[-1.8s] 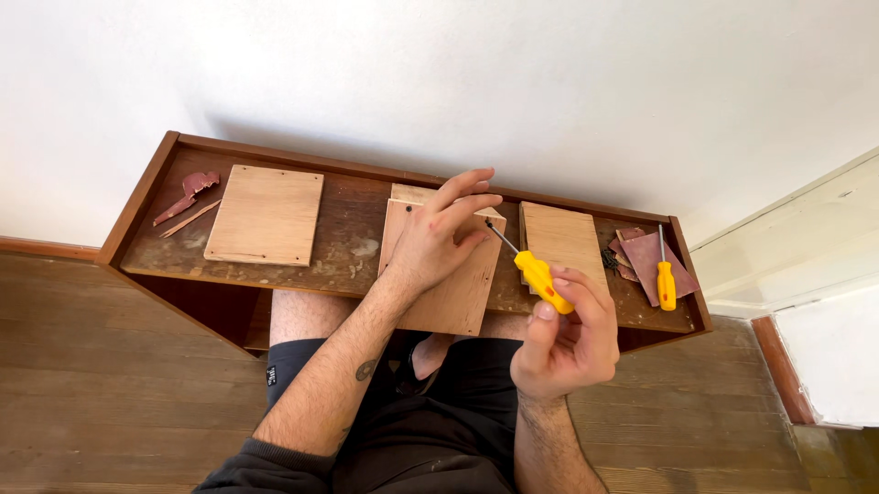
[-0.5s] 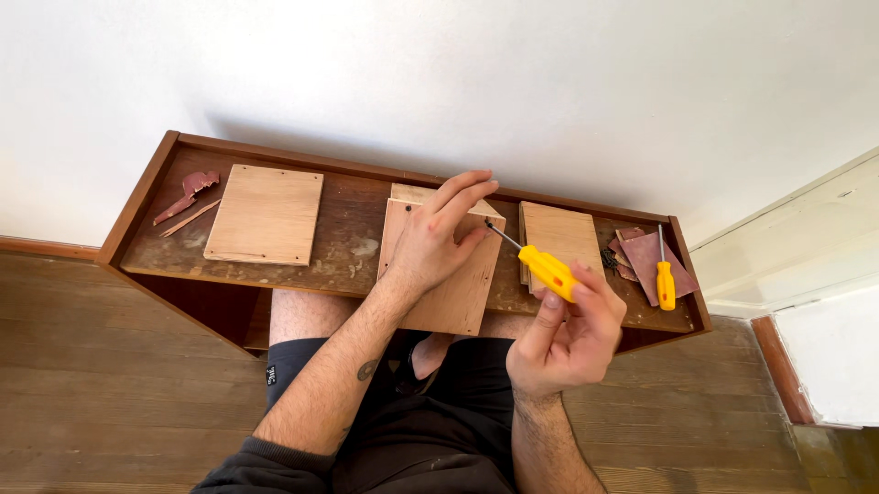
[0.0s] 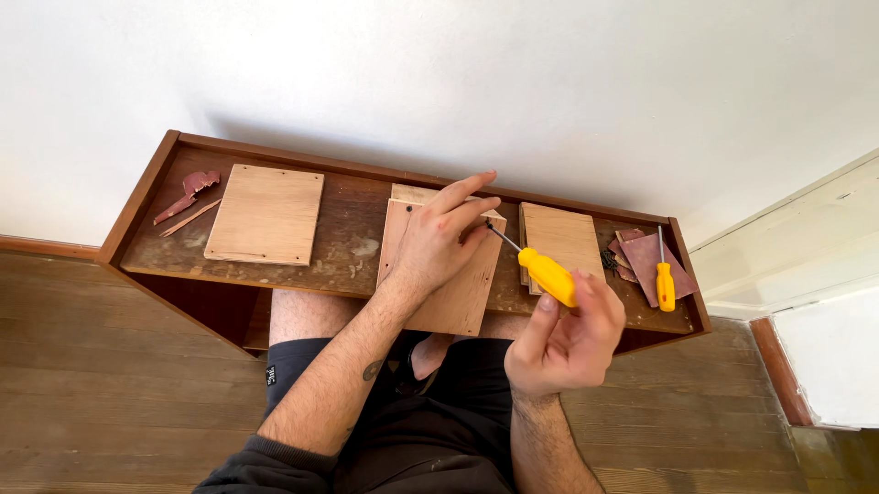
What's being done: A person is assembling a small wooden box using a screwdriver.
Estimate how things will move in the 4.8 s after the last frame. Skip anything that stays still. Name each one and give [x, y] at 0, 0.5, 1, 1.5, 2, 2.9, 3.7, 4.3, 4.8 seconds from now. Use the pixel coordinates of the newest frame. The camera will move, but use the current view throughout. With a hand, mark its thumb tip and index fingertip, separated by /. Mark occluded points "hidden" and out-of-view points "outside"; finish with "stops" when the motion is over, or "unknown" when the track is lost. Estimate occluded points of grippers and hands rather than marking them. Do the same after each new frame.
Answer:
yellow-handled screwdriver: [537, 266] [539, 264] [544, 272] [579, 304] [524, 271] [641, 268] [497, 314] [520, 287] [450, 257]
pinkish plywood panel: [453, 281] [453, 281] [454, 281] [455, 281] [452, 293] [457, 295] [448, 274] [438, 275] [432, 277]
plywood panel with corner holes: [412, 193] [412, 193] [412, 193] [412, 193] [419, 194] [426, 196] [463, 204] [448, 207] [448, 205]
left hand: [482, 228]/[495, 207] [486, 227]/[493, 221] [490, 227]/[493, 223] [494, 227]/[492, 225] [495, 248]/[493, 248] [497, 241]/[500, 237] [438, 232]/[446, 210] [431, 257]/[411, 200] [429, 253]/[409, 199]
right hand: [549, 288]/[566, 281] [545, 285]/[574, 289] [553, 293]/[591, 306] [586, 288]/[593, 283] [498, 252]/[506, 244] [620, 262]/[624, 259] [480, 310]/[477, 273] [503, 303]/[488, 284] [448, 283]/[469, 254]

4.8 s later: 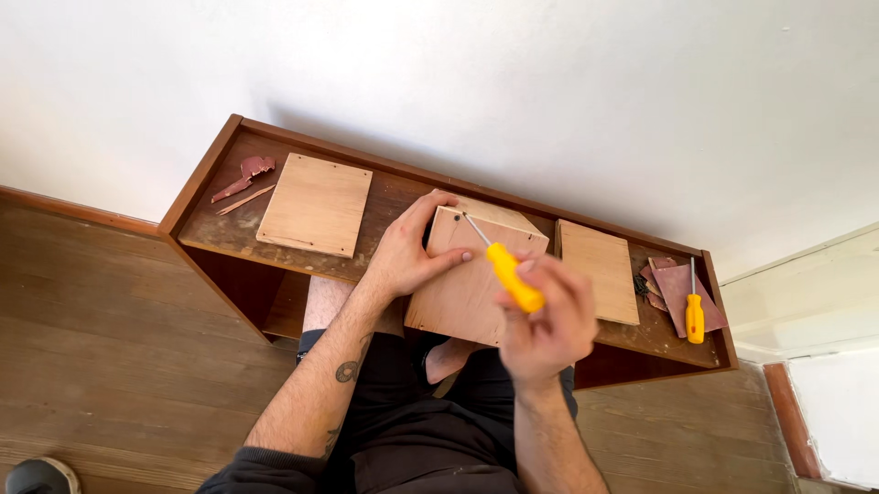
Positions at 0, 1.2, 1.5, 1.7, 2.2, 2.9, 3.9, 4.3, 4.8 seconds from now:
yellow-handled screwdriver: [504, 265] [475, 249] [488, 248] [482, 242] [482, 244] [539, 268] [527, 274] [548, 268] [530, 280]
pinkish plywood panel: [471, 283] [488, 274] [462, 287] [495, 245] [496, 271] [509, 302] [510, 303] stops
plywood panel with corner holes: [494, 214] [496, 212] [495, 214] [496, 211] [496, 211] [529, 227] [526, 229] stops
small black screw: [457, 217] [463, 218] [462, 218] [464, 218] [463, 217] [502, 240] stops
left hand: [471, 259]/[456, 204] [468, 258]/[459, 205] [470, 257]/[458, 204] [466, 255]/[459, 204] [465, 252]/[459, 203] [517, 266]/[496, 225] stops
right hand: [500, 290]/[523, 264] [444, 279]/[456, 254] [473, 266]/[492, 247] [462, 273]/[468, 260] [453, 274]/[461, 246] [538, 281]/[570, 267] [527, 306]/[529, 296] [565, 282]/[596, 271] [524, 310]/[550, 295]

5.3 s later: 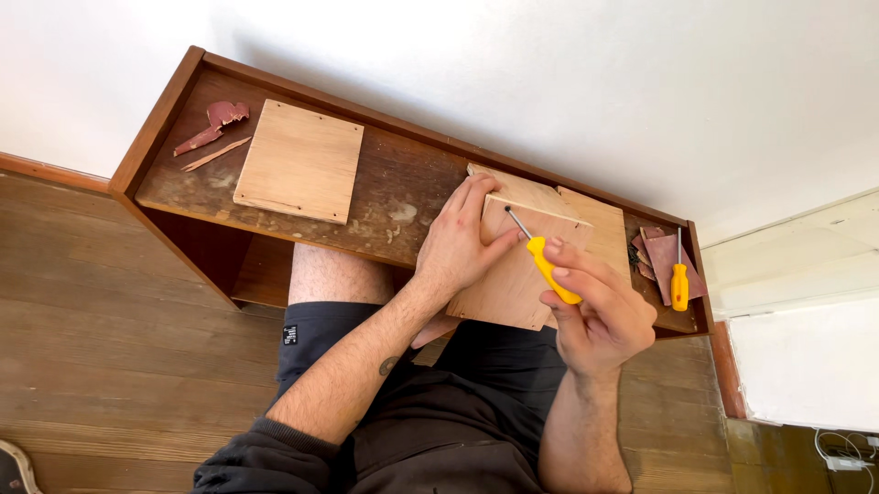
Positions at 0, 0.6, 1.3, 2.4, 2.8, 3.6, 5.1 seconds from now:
yellow-handled screwdriver: [541, 252] [549, 271] [599, 349] [550, 320] [564, 313] [569, 322] [583, 336]
pinkish plywood panel: [519, 272] [521, 272] [558, 271] [522, 207] [517, 199] [521, 202] [531, 211]
plywood panel with corner holes: [526, 193] [531, 195] [550, 199] [477, 142] [470, 141] [476, 144] [462, 183]
small black screw: [508, 209] [516, 211] [540, 254] [489, 239] [491, 228] [502, 238] [504, 250]
left hand: [521, 236]/[498, 189] [526, 239]/[493, 177] [558, 274]/[520, 224] [507, 228]/[464, 202] [504, 218]/[456, 192] [511, 226]/[466, 201] [518, 229]/[484, 202]
right hand: [536, 292]/[551, 276] [547, 305]/[573, 282] [628, 426]/[627, 378] [570, 341]/[517, 327] [552, 339]/[563, 281] [572, 325]/[581, 292] [586, 360]/[607, 316]

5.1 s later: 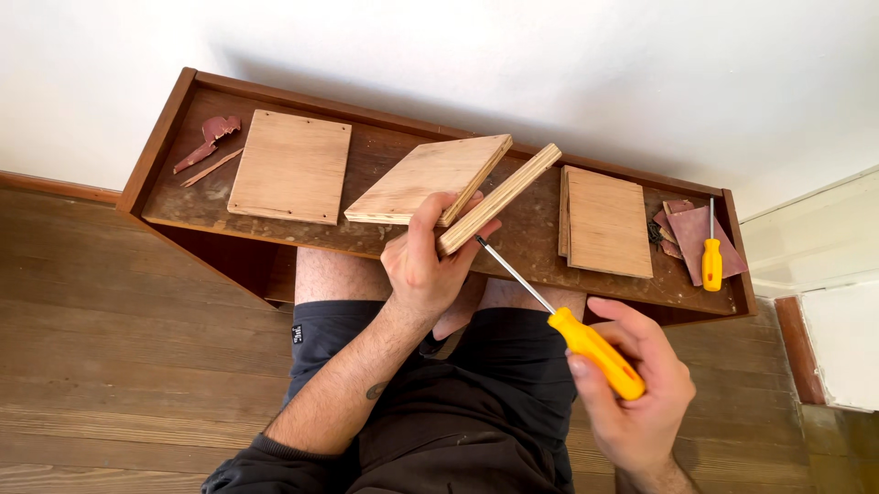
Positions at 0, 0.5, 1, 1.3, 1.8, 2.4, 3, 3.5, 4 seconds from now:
yellow-handled screwdriver: [566, 325] [551, 333] [552, 326] [570, 335] [548, 325] [512, 279] [604, 246] [595, 283] [625, 291]
pinkish plywood panel: [501, 198] [505, 203] [501, 198] [508, 204] [495, 194] [470, 178] [507, 224] [513, 255] [534, 262]
plywood panel with corner holes: [426, 176] [429, 177] [423, 175] [430, 176] [420, 171] [418, 167] [447, 206] [423, 197] [331, 172]
small black screw: [479, 240] [485, 246] [481, 241] [489, 249] [475, 236] [442, 198] [692, 254] [642, 327] [690, 330]
left hand: [492, 217]/[448, 193] [495, 223]/[453, 199] [493, 219]/[453, 199] [496, 222]/[457, 201] [489, 214]/[444, 191] [455, 201]/[413, 162] [491, 245]/[461, 211] [374, 297]/[433, 227] [365, 225]/[364, 227]
right hand: [570, 350]/[590, 303] [573, 371]/[551, 314] [587, 351]/[579, 317] [569, 356]/[604, 349] [562, 352]/[569, 339] [529, 306]/[548, 264] [571, 220]/[583, 170] [551, 260]/[549, 237] [589, 263]/[583, 241]

